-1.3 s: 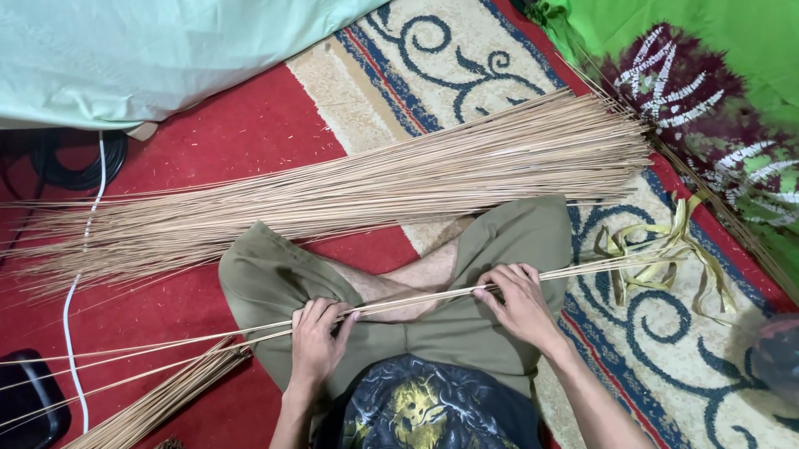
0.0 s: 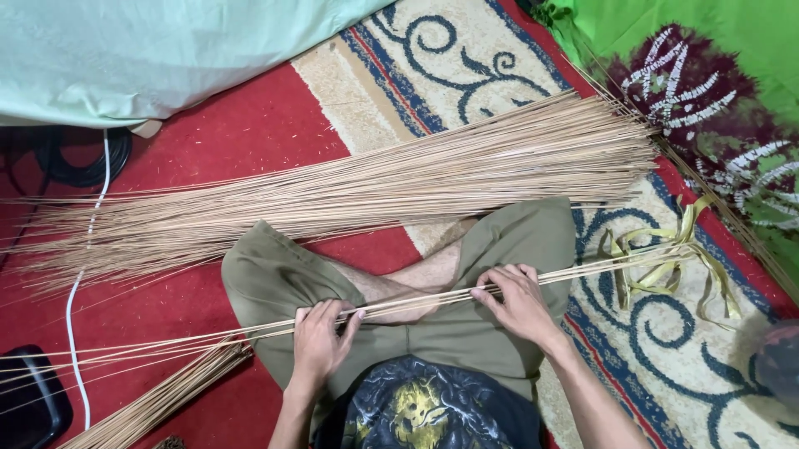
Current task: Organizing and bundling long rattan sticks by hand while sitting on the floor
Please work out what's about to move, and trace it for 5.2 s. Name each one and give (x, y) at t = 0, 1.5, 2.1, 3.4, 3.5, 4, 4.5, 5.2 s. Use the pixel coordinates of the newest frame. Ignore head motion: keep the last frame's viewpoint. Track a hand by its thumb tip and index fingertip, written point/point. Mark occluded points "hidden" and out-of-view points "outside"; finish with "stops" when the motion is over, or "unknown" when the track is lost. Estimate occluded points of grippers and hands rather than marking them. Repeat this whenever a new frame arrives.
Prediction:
small bunch of long rattan sticks: (402, 303) (399, 304) (399, 305) (405, 316) (405, 316) (405, 316) (410, 319) (407, 323)
single thin rattan stick: hidden hidden hidden hidden hidden (420, 253) (415, 315) hidden
left hand: (362, 311)/(350, 309) (360, 310)/(346, 306) (361, 308)/(346, 302) (375, 210)/(369, 205) (377, 208)/(368, 203) (388, 263)/(390, 255) (386, 332)/(382, 322) (384, 329)/(374, 326)
right hand: (472, 290)/(481, 288) (473, 288)/(480, 290) (466, 288)/(472, 285) (464, 200)/(463, 199) (466, 202)/(465, 201) (482, 253)/(479, 250) (488, 310)/(488, 305) (482, 309)/(485, 304)

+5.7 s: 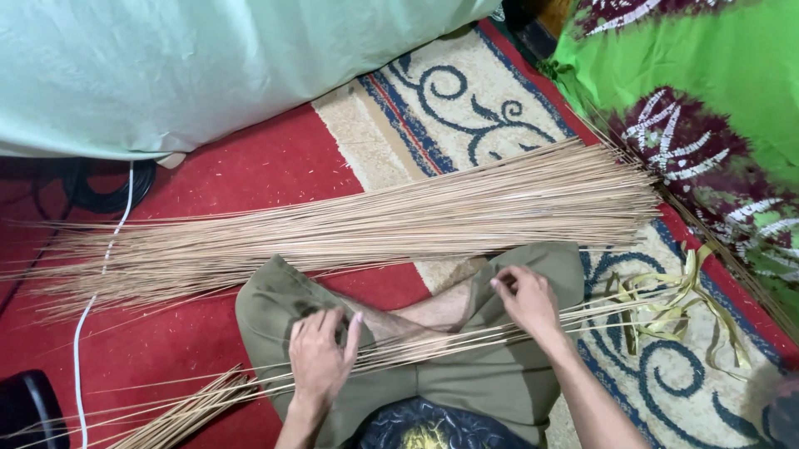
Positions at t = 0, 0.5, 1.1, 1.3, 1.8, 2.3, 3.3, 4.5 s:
small bunch of long rattan sticks: (402, 352) (402, 352) (402, 352) (402, 352) (402, 352) (405, 344) (414, 338) (433, 353)
single thin rattan stick: hidden hidden hidden (421, 256) (420, 311) hidden hidden hidden
left hand: (360, 316)/(345, 313) (366, 254)/(361, 233) (364, 246)/(364, 239) (360, 264)/(362, 258) (372, 327)/(377, 310) (374, 349)/(371, 339) (378, 340)/(360, 331) (419, 231)/(418, 227)
right hand: (497, 283)/(498, 281) (480, 234)/(480, 232) (491, 238)/(493, 238) (502, 250)/(502, 247) (530, 302)/(524, 293) (501, 334)/(506, 314) (493, 340)/(501, 322) (511, 223)/(507, 222)

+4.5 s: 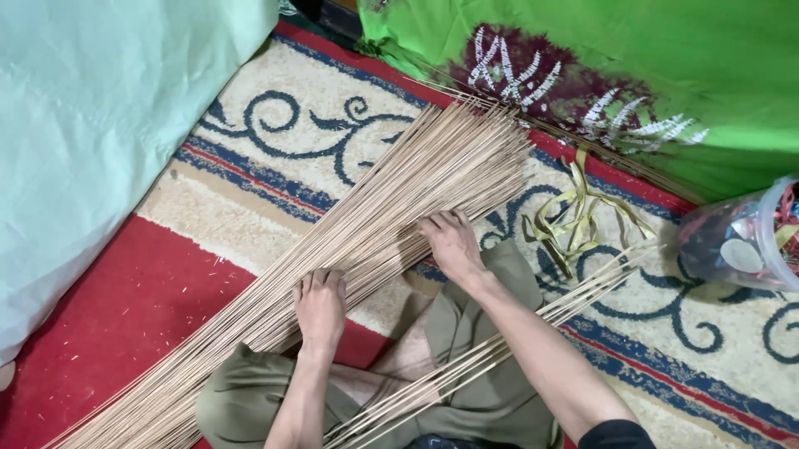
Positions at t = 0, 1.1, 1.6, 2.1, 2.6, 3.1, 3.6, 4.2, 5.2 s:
small bunch of long rattan sticks: (422, 389) (412, 390) (412, 397) (415, 399) (410, 412) (410, 412) (410, 412) (430, 408) (421, 398)
single thin rattan stick: hidden hidden hidden hidden hidden hidden (389, 293) (428, 388) hidden
left hand: (345, 282)/(341, 277) (390, 419)/(358, 403) (346, 435)/(370, 407) (384, 420)/(372, 408) (394, 406)/(362, 383) (342, 311)/(331, 296) (342, 322)/(337, 320) (426, 405)/(415, 391) (401, 415)/(363, 410)
right hand: (424, 232)/(420, 231) (497, 347)/(497, 331) (497, 346)/(502, 328) (496, 346)/(504, 328) (478, 299)/(482, 285) (421, 240)/(418, 237) (484, 248)/(481, 244) (489, 357)/(480, 346) (485, 361)/(479, 345)

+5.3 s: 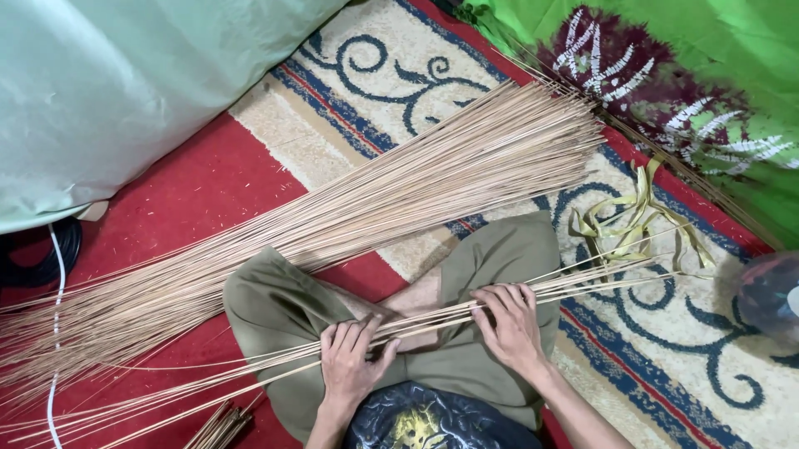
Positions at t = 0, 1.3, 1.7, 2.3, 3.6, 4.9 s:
small bunch of long rattan sticks: (406, 327) (394, 345) stops
left hand: (393, 337)/(378, 316) (343, 245)/(335, 229) (342, 239)/(342, 236) (360, 293)/(361, 287) (394, 366)/(362, 359) (347, 233)/(346, 231)
right hand: (474, 309)/(473, 296) (429, 204)/(428, 200) (434, 205)/(437, 204) (491, 257)/(485, 253) (488, 325)/(493, 309) (432, 200)/(435, 196)

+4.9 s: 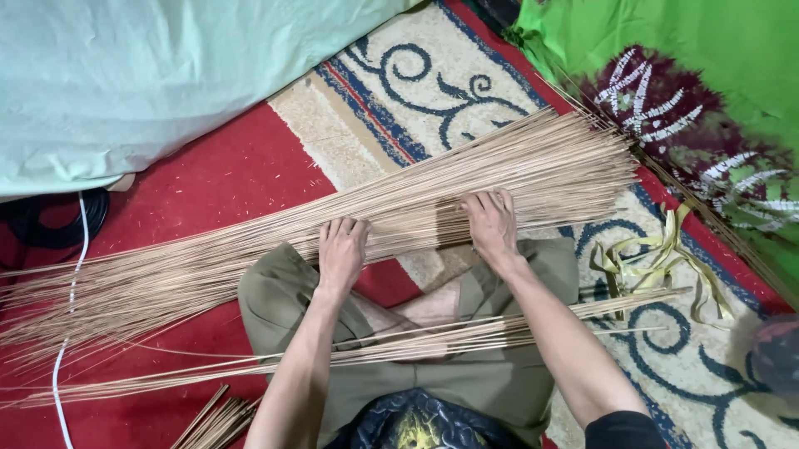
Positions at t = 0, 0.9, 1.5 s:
left hand: (370, 227)/(369, 224) (398, 347)/(390, 338) (393, 307)/(382, 300)
right hand: (461, 203)/(464, 199) (511, 337)/(520, 305) (491, 278)/(494, 271)

